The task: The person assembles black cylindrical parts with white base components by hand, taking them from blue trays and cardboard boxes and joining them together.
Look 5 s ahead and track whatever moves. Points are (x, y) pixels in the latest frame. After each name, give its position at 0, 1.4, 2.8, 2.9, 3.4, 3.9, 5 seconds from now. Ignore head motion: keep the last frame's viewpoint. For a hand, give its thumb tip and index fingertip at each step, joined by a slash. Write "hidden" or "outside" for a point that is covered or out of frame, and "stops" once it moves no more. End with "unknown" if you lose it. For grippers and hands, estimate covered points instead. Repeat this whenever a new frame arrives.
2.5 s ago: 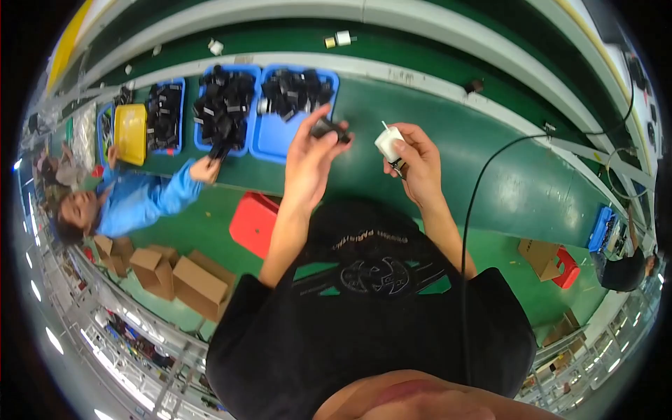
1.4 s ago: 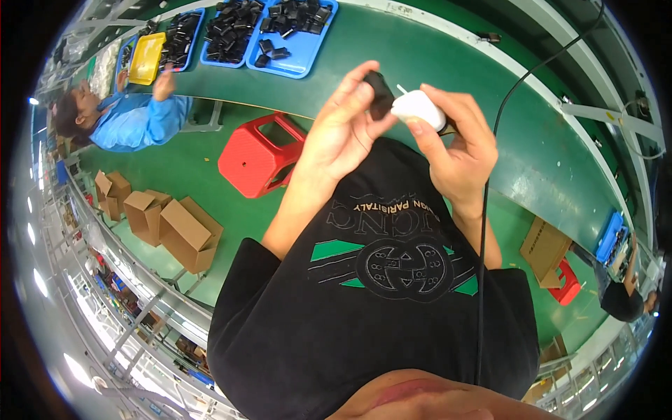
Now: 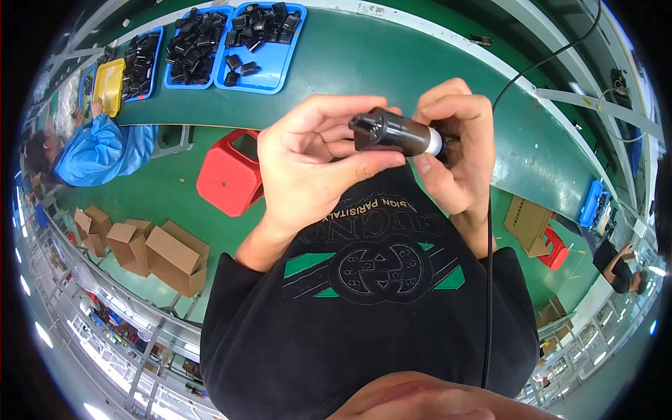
black cylindrical shell: (391, 132) (374, 122) (443, 10) (448, 12) (475, 25) (503, 42) (503, 42)
white base component: (434, 142) (412, 125) (441, 16) (446, 18) (471, 29) (498, 44) (498, 44)
black cylindrical shell: hidden hidden hidden hidden (202, 57) (285, 4) (414, 89)
white base component: outside outside outside outside outside (351, 52) (446, 117)
left hand: (390, 160)/(373, 93) (380, 142)/(375, 91) (238, 86)/(228, 77) (238, 89)/(227, 80) (217, 59)/(210, 58) (284, 28)/(286, 1) (388, 112)/(383, 70)
right hand: (412, 150)/(432, 107) (398, 145)/(401, 135) (435, 26)/(449, 19) (432, 20)/(445, 17) outside (351, 65)/(360, 38) (418, 128)/(440, 102)

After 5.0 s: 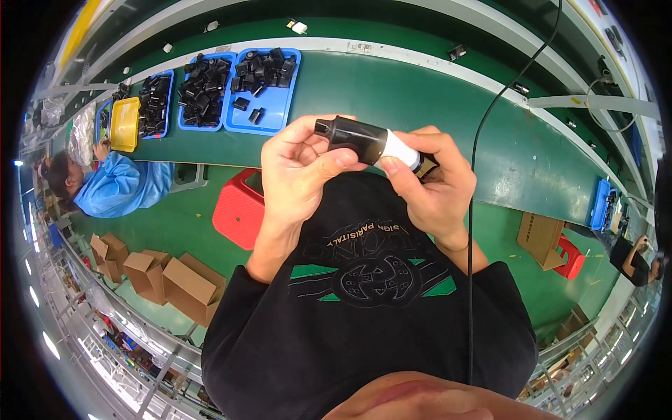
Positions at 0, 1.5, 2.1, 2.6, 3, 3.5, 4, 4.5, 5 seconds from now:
black cylindrical shell: (354, 138) (374, 152) (346, 156) (317, 104) (420, 37) (432, 40) stops
white base component: (400, 151) (409, 157) (378, 159) (337, 98) (389, 66) (429, 46) stops
black cylindrical shell: (256, 115) (256, 115) (256, 115) (256, 115) (256, 115) (263, 120) (258, 86) (320, 103) (351, 137)
white base component: (299, 27) (299, 27) (299, 27) (299, 27) (299, 27) (313, 38) (336, 57) (364, 129) (390, 156)
left hand: (350, 154)/(346, 119) (377, 168)/(361, 129) (350, 177)/(352, 145) (305, 111)/(303, 101) (259, 122)/(245, 117) (270, 122)/(262, 126) (252, 93)/(261, 83) (308, 113)/(311, 85) (342, 150)/(334, 107)
right hand: (382, 163)/(397, 138) (390, 182)/(388, 147) (362, 174)/(372, 171) (322, 105)/(320, 101) (409, 41)/(416, 31) (367, 39)/(350, 39) (334, 58)/(327, 59) (360, 129)/(359, 104) (376, 157)/(389, 138)

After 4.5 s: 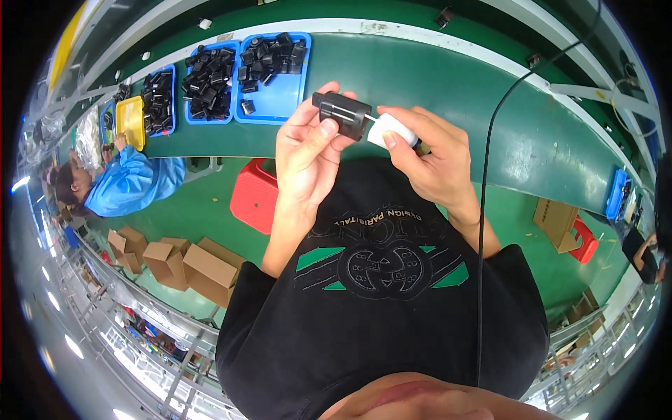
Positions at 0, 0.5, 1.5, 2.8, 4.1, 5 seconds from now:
black cylindrical shell: (343, 113) (381, 157) (439, 216) (387, 173) (437, 12) (460, 21)
white base component: (391, 131) (429, 184) hidden (425, 177) hidden (462, 30)
black cylindrical shell: (248, 106) (248, 106) (248, 106) (248, 106) (252, 107) (219, 116)
white base component: outside outside outside outside outside (279, 35)
left hand: (329, 121)/(330, 86) (371, 169)/(360, 117) (418, 224)/(439, 209) (392, 198)/(390, 152) (261, 110)/(243, 106) (231, 115)/(222, 108)
right hand: (388, 139)/(387, 111) (406, 173)/(422, 156) (427, 206)/(424, 160) (408, 197)/(414, 187) (426, 17)/(436, 6) outside

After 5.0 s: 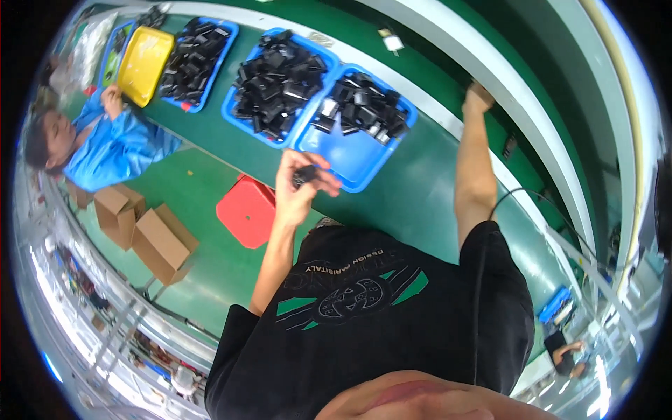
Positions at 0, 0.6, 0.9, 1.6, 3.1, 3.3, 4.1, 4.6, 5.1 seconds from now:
black cylindrical shell: (304, 175) (434, 252) (451, 314) (452, 371) (466, 383) (463, 383) (452, 347) (444, 329) (418, 225)
white base component: (464, 150) (448, 262) (462, 306) (460, 348) hidden hidden (458, 324) (453, 314) (432, 219)
left hand: (318, 181)/(309, 166) (417, 235)/(426, 218) (441, 299)/(444, 275) (440, 359)/(446, 345) (455, 371)/(473, 377) (452, 374)/(473, 380) (446, 354)/(459, 336) (445, 340)/(452, 318) (415, 231)/(410, 209)
right hand: (476, 76)/(486, 79) (443, 268)/(460, 256) (455, 312)/(472, 304) (439, 355)/(465, 348) (454, 363)/(471, 346) (451, 363)/(471, 344) (447, 347)/(454, 337) (446, 337)/(446, 328) (432, 226)/(431, 222)

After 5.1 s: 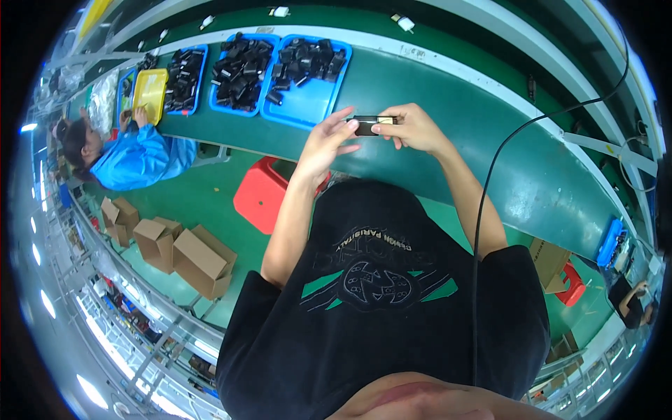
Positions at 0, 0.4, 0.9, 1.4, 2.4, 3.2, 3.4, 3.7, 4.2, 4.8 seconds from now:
black cylindrical shell: (364, 125) (462, 49) (491, 62) stops
white base component: (385, 122) (474, 94) (524, 83) stops
black cylindrical shell: (274, 97) (275, 102) (278, 98) (284, 86) (335, 160) (354, 167) (370, 177) (389, 198) (366, 177) (349, 139)
white base component: (405, 23) (405, 23) (413, 26) (429, 32) (401, 198) (389, 195) (395, 211) (397, 197) (399, 182) (374, 139)
left hand: (354, 124)/(353, 114) (288, 108)/(269, 104) (282, 105)/(272, 100) (301, 106)/(284, 77) (324, 177)/(323, 129) (349, 196)/(335, 151) (364, 209)/(348, 163) (380, 231)/(363, 197) (363, 201)/(366, 164) (352, 150)/(352, 132)
right hand: (378, 122)/(384, 124) (455, 52)/(466, 55) (424, 29)/(440, 31) (430, 39)/(438, 41) (395, 196)/(403, 171) (377, 203)/(380, 170) (365, 224)/(368, 172) (390, 222)/(391, 176) (386, 198)/(396, 197) (364, 151)/(371, 153)

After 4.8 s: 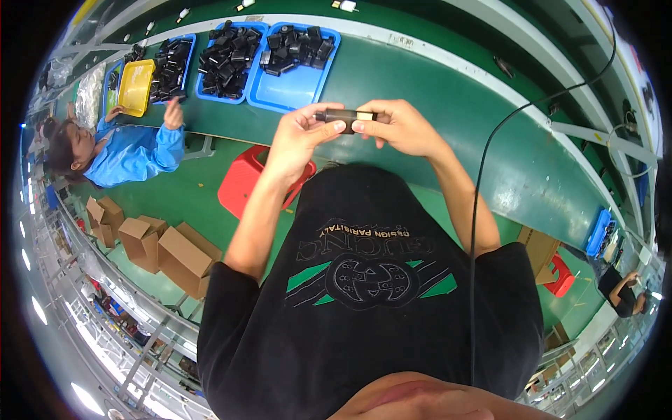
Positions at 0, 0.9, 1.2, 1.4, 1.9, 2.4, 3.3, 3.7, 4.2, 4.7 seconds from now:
black cylindrical shell: (337, 120) (441, 42) (463, 44) stops
white base component: (363, 118) (448, 60) (461, 52) stops
black cylindrical shell: hidden (267, 63) (266, 64) (276, 79) (271, 56) (333, 69) (374, 109) (408, 162) (374, 130) (363, 135)
white base component: (346, 5) (346, 5) (346, 5) (345, 16) (339, 53) (369, 88) (412, 126) (412, 131) (412, 136) (398, 144)
left hand: (342, 126)/(341, 109) (279, 83)/(271, 67) (284, 85)/(277, 69) (285, 87)/(274, 73) (263, 63)/(265, 53) (324, 77)/(311, 49) (365, 137)/(343, 87) (381, 170)/(394, 133) (373, 155)/(358, 87) (367, 152)/(365, 112)
right hand: (355, 126)/(360, 130) (424, 42)/(437, 29) (374, 15)/(386, 9) (368, 11)/(387, 11) (338, 67)/(341, 47) (362, 95)/(370, 79) (376, 145)/(391, 86) (396, 169)/(391, 114) (384, 160)/(390, 109) (377, 159)/(383, 155)

